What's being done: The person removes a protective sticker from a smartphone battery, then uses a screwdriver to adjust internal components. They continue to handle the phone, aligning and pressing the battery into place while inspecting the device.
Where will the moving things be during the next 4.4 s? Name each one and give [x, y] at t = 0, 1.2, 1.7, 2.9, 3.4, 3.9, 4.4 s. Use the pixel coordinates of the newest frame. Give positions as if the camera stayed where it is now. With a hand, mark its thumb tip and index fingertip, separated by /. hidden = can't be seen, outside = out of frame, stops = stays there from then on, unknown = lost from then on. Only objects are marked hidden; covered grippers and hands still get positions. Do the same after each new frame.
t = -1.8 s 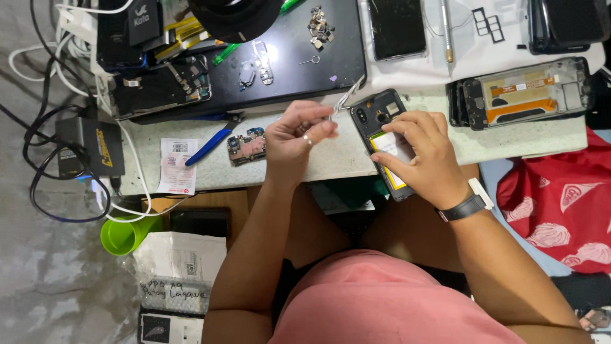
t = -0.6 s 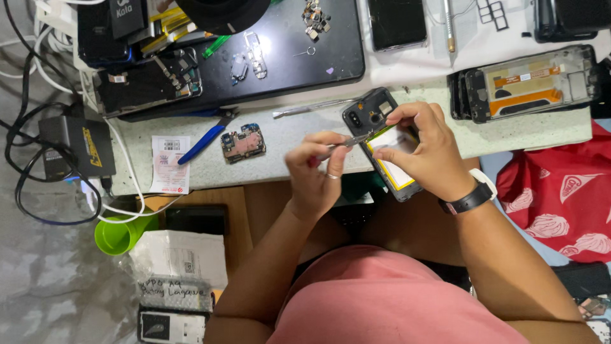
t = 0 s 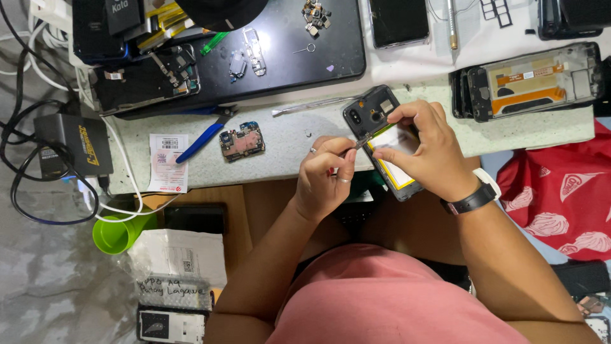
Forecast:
silver screwdriver with red cap: [347, 156] [341, 162] [348, 168] [354, 167] [349, 165] [335, 172] [336, 171]
left hand: [356, 151]/[340, 156] [345, 167]/[324, 180] [355, 173]/[339, 187] [362, 186]/[345, 204] [353, 174]/[332, 192] [340, 177]/[320, 189] [342, 173]/[319, 184]
right hand: [376, 153]/[394, 118] [377, 154]/[392, 122] [378, 154]/[391, 124] [377, 158]/[374, 127] [379, 142]/[374, 131] [375, 142]/[373, 136] [383, 152]/[377, 138]

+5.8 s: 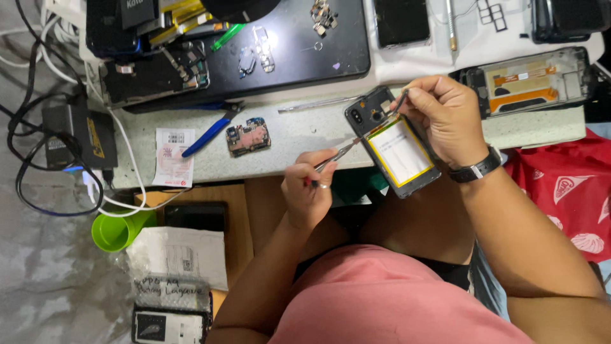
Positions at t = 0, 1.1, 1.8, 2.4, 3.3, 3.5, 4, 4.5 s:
black smartphone with exposed yellow-edged battery: [392, 141] [386, 135] [399, 143] [401, 139] [416, 135] stops
silver screwdriver with red cap: [331, 160] [295, 119] [330, 97] [321, 106] stops
thin black sticker strip: [400, 102] [316, 120] hidden hidden hidden hidden hidden hidden
left hand: [335, 163]/[313, 170] [292, 134]/[287, 129] [335, 128]/[332, 121] [289, 88]/[289, 85] [218, 157]/[212, 156] [329, 208]/[332, 209] [346, 192]/[357, 184] [382, 194]/[382, 188]
right hand: [414, 91]/[409, 92] [377, 162]/[394, 113] [384, 169]/[403, 128] [383, 163]/[407, 127] [394, 146]/[422, 118] [398, 150]/[424, 121] [405, 151]/[430, 120] [400, 151]/[425, 122]

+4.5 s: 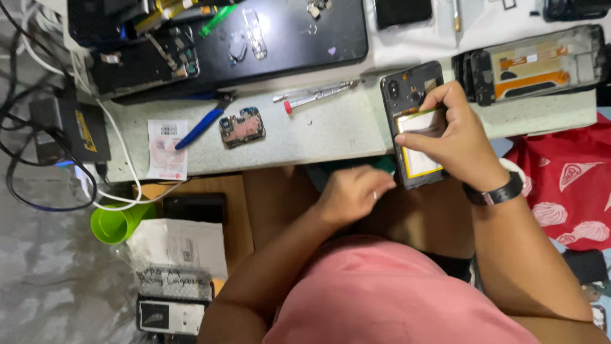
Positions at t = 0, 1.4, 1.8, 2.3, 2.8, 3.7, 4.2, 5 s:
black smartphone with exposed yellow-edged battery: [419, 125] [396, 107] [395, 111] [396, 112] [383, 89] [395, 82] [386, 92] [388, 80]
left hand: [382, 183]/[383, 177] [374, 104]/[380, 99] [378, 106]/[382, 107] [379, 105]/[381, 105] [352, 97]/[362, 86] [413, 135]/[403, 76] [400, 135]/[390, 81] [413, 127]/[412, 93]
right hand: [400, 140]/[427, 109] [376, 98]/[400, 90] [385, 94]/[400, 93] [388, 92]/[402, 97] [437, 88]/[450, 68] [437, 93]/[417, 76] [423, 101]/[408, 88] [430, 89]/[411, 75]

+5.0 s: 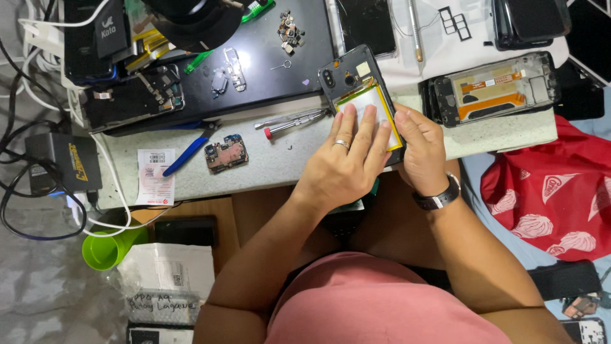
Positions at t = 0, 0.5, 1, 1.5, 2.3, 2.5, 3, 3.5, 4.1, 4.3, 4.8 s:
black smartphone with exposed yellow-edged battery: [363, 109] [360, 108] [364, 107] [366, 99] [364, 109] [367, 111] [382, 106] [376, 100] [370, 107] [370, 111] [368, 120]
left hand: [387, 150]/[382, 120] [372, 150]/[379, 128] [381, 151]/[382, 122] [357, 154]/[357, 104] [361, 159]/[366, 110] [367, 159]/[371, 113] [375, 141]/[376, 118] [378, 131]/[370, 123] [375, 158]/[363, 118] [379, 163]/[365, 113] [377, 151]/[364, 104]
right hand: [401, 115]/[384, 103] [394, 119]/[379, 106] [399, 121]/[382, 106] [368, 146]/[377, 108] [376, 146]/[380, 111] [388, 137]/[381, 109] [424, 105]/[383, 101] [413, 119]/[396, 96] [386, 159]/[386, 117] [387, 157]/[389, 117] [408, 136]/[394, 120]

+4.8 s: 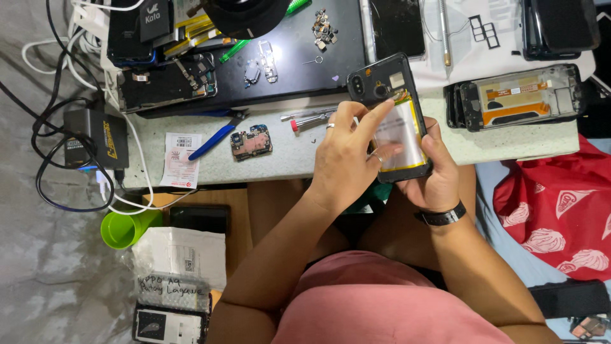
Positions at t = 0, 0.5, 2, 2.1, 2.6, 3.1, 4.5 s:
left hand: [397, 149]/[390, 102] [390, 141]/[374, 102] [368, 114]/[366, 93] [369, 113]/[367, 91] [362, 110]/[367, 95] [360, 107]/[366, 92] [366, 104]/[368, 110]
right hand: [429, 137]/[414, 121] [408, 141]/[414, 121] [400, 112]/[387, 115] [405, 111]/[390, 107] [404, 110]/[399, 102] [395, 116]/[402, 102] [403, 114]/[405, 101]

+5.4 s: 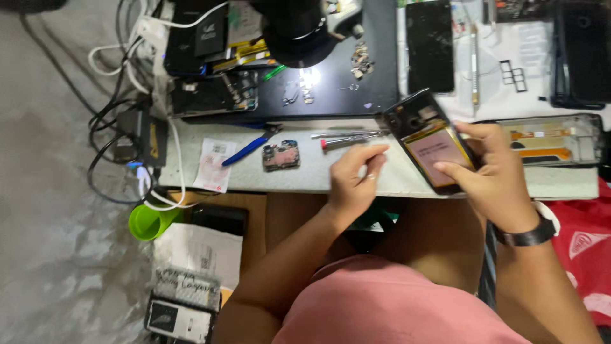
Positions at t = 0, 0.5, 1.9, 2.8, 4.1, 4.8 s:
black smartphone with exposed yellow-edged battery: [429, 141] [411, 153] [427, 157] [451, 118] [447, 130] [442, 127]
left hand: [384, 156]/[384, 147] [378, 158]/[370, 127] [390, 134]/[381, 99] [418, 169]/[420, 162] [410, 173]/[417, 162] [398, 173]/[403, 157]
right hand: [439, 164]/[454, 126] [439, 170]/[424, 155] [438, 158]/[411, 151] [455, 117]/[454, 96] [426, 132]/[470, 92] [406, 172]/[485, 99]

